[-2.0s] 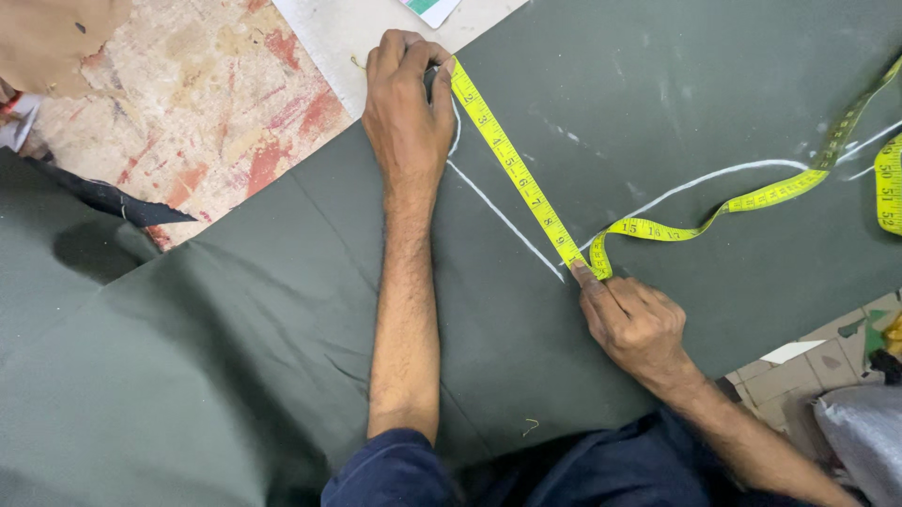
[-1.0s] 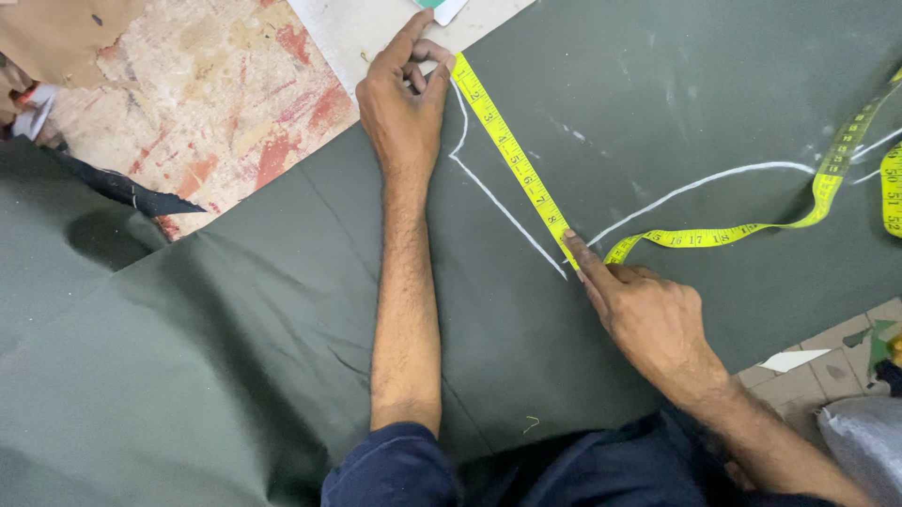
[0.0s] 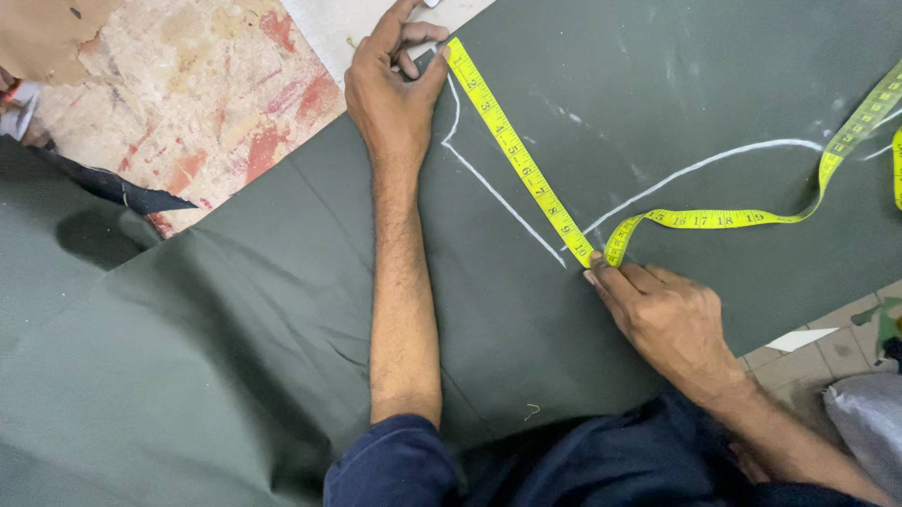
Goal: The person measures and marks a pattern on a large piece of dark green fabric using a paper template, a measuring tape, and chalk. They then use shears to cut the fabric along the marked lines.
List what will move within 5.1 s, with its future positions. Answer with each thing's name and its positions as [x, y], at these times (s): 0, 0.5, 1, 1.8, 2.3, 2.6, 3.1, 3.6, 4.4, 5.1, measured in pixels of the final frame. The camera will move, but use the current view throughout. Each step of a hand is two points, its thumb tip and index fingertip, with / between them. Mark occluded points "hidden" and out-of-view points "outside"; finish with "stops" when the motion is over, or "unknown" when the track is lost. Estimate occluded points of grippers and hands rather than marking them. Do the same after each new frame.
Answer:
yellow measuring tape: [722, 220] [734, 223] [729, 226] [731, 226] [746, 209] [749, 217] [830, 233] [779, 230] [805, 235] [763, 240]
white tailor's chalk: hidden hidden hidden hidden hidden hidden hidden hidden [638, 224] [567, 245]
left hand: [446, 55]/outside [446, 52]/outside [446, 55]/[439, 33] [570, 235]/[554, 199] [590, 261]/[566, 196] [604, 277]/[567, 200] [600, 261]/[574, 196] [602, 256]/[575, 193] [603, 257]/[573, 193] [598, 252]/[555, 175]
right hand: [595, 286]/[601, 263] [593, 282]/[583, 224] [588, 288]/[575, 230] [618, 264]/[580, 226] [640, 268]/[596, 222] [642, 273]/[596, 229] [678, 259]/[639, 226] [632, 232]/[603, 226] [640, 230]/[630, 214] [593, 246]/[573, 244]

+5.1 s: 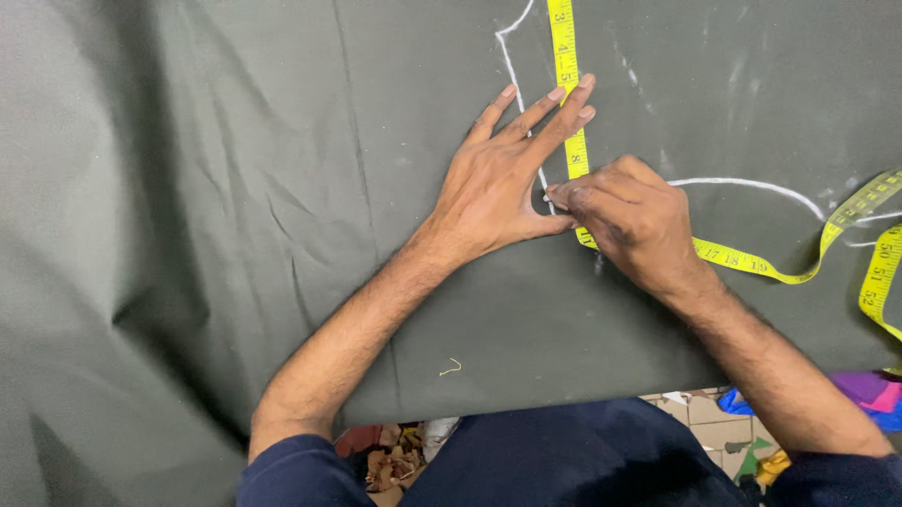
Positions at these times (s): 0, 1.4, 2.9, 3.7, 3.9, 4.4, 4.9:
yellow measuring tape: [733, 259] [728, 254] [671, 257] [698, 257] [721, 257] [732, 276] [727, 276]
white tailor's chalk: [551, 194] [579, 200] [673, 182] [741, 178] [797, 191] [835, 233] [836, 302]
left hand: [573, 220]/[590, 100] [577, 228]/[544, 197] [580, 236]/[552, 190] [580, 233]/[556, 186] [581, 233]/[559, 188] [584, 233]/[561, 189] [571, 214]/[561, 194]
right hand: [573, 209]/[559, 192] [603, 213]/[590, 195] [694, 196]/[682, 182] [753, 194]/[750, 177] [807, 207]/[807, 196] [843, 246]/[847, 245] [834, 315]/[856, 305]

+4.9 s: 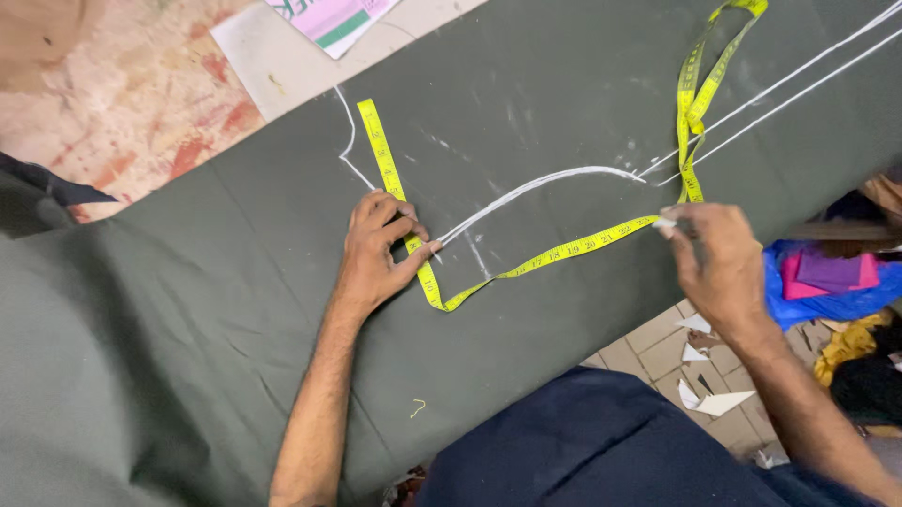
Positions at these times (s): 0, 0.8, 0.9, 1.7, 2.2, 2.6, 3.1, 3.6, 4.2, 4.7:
yellow measuring tape: [599, 239] [705, 212] stops
white tailor's chalk: [664, 223] [671, 209] [681, 209] [705, 182] [680, 166] [666, 158] [630, 162] [580, 178] [525, 216] [472, 250]
left hand: [435, 250]/[419, 239] [605, 325]/[595, 300] [667, 319]/[653, 283] [733, 255]/[703, 220] [730, 251]/[702, 215] [728, 251]/[701, 213] [727, 248]/[697, 209] [720, 246]/[690, 208] [717, 247]/[686, 209] [705, 246]/[686, 212]
right hand: [671, 232]/[674, 218] [674, 212]/[671, 193] [680, 212]/[677, 196] [705, 186]/[702, 171] [683, 169]/[677, 155] [668, 160]/[662, 149] [636, 162]/[625, 155] [593, 176]/[578, 172] [539, 210]/[524, 210] [487, 244]/[474, 233]

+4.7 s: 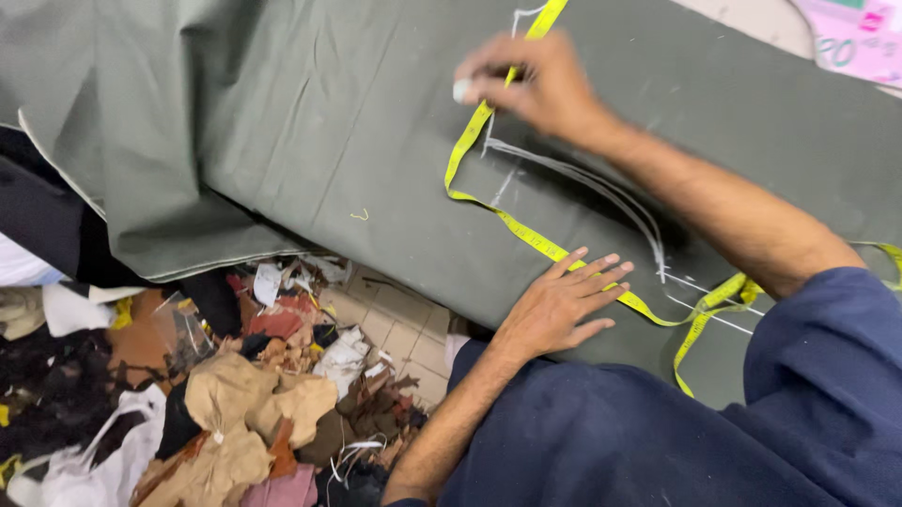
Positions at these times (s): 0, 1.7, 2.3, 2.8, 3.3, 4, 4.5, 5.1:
yellow measuring tape: [637, 306] outside outside outside outside stops
white tailor's chalk: [462, 90] hidden hidden outside outside stops
left hand: [609, 325]/[626, 286] outside outside outside outside outside outside outside

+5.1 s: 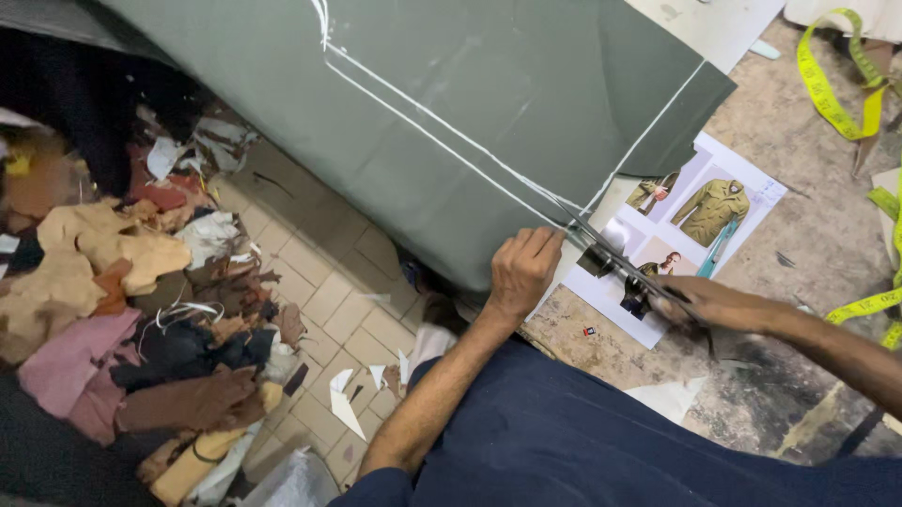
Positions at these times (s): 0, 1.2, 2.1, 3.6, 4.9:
large metal shears: [627, 268] [788, 255] [824, 193] [610, 232] [562, 177]
dark green fabric: [437, 99] [437, 99] [437, 99] [492, 115] [476, 91]
left hand: [558, 242]/[561, 230] [552, 194]/[548, 152] [533, 183]/[540, 143] [575, 229]/[574, 219] [572, 229]/[573, 219]
right hand: [658, 306]/[646, 295] [782, 296]/[780, 295] [740, 242]/[751, 227] [641, 258]/[630, 253] [591, 212]/[610, 225]

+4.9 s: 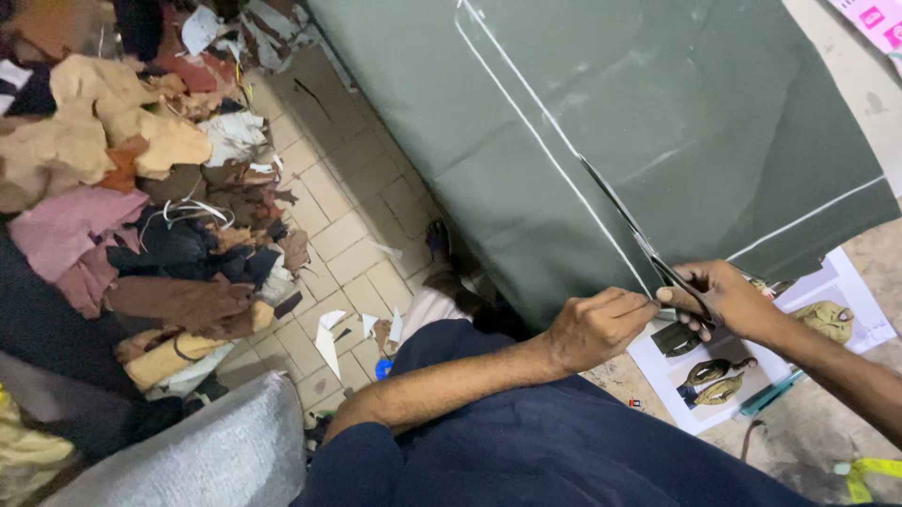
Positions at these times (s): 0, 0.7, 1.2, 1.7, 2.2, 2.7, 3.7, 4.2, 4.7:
large metal shears: [648, 251] [613, 193] [600, 160] [588, 150] [559, 110] [543, 93] [516, 102] [542, 311] [617, 287]
dark green fabric: [606, 141] [588, 119] [597, 118] [585, 106] [569, 85] [568, 66] outside outside outside
left hand: [647, 317]/[652, 308] [651, 332]/[658, 322] [659, 338]/[669, 327] [661, 335]/[665, 329] [662, 341]/[669, 334] [658, 347]/[667, 339] outside [526, 38]/[566, 9] [648, 245]/[722, 198]
right hand: [660, 293]/[673, 312] [641, 235]/[656, 254] [629, 190]/[641, 219] [608, 186]/[630, 208] [569, 131]/[594, 155] [553, 109]/[581, 134] [518, 132]/[528, 154] [507, 354]/[505, 376] [569, 312]/[537, 327]

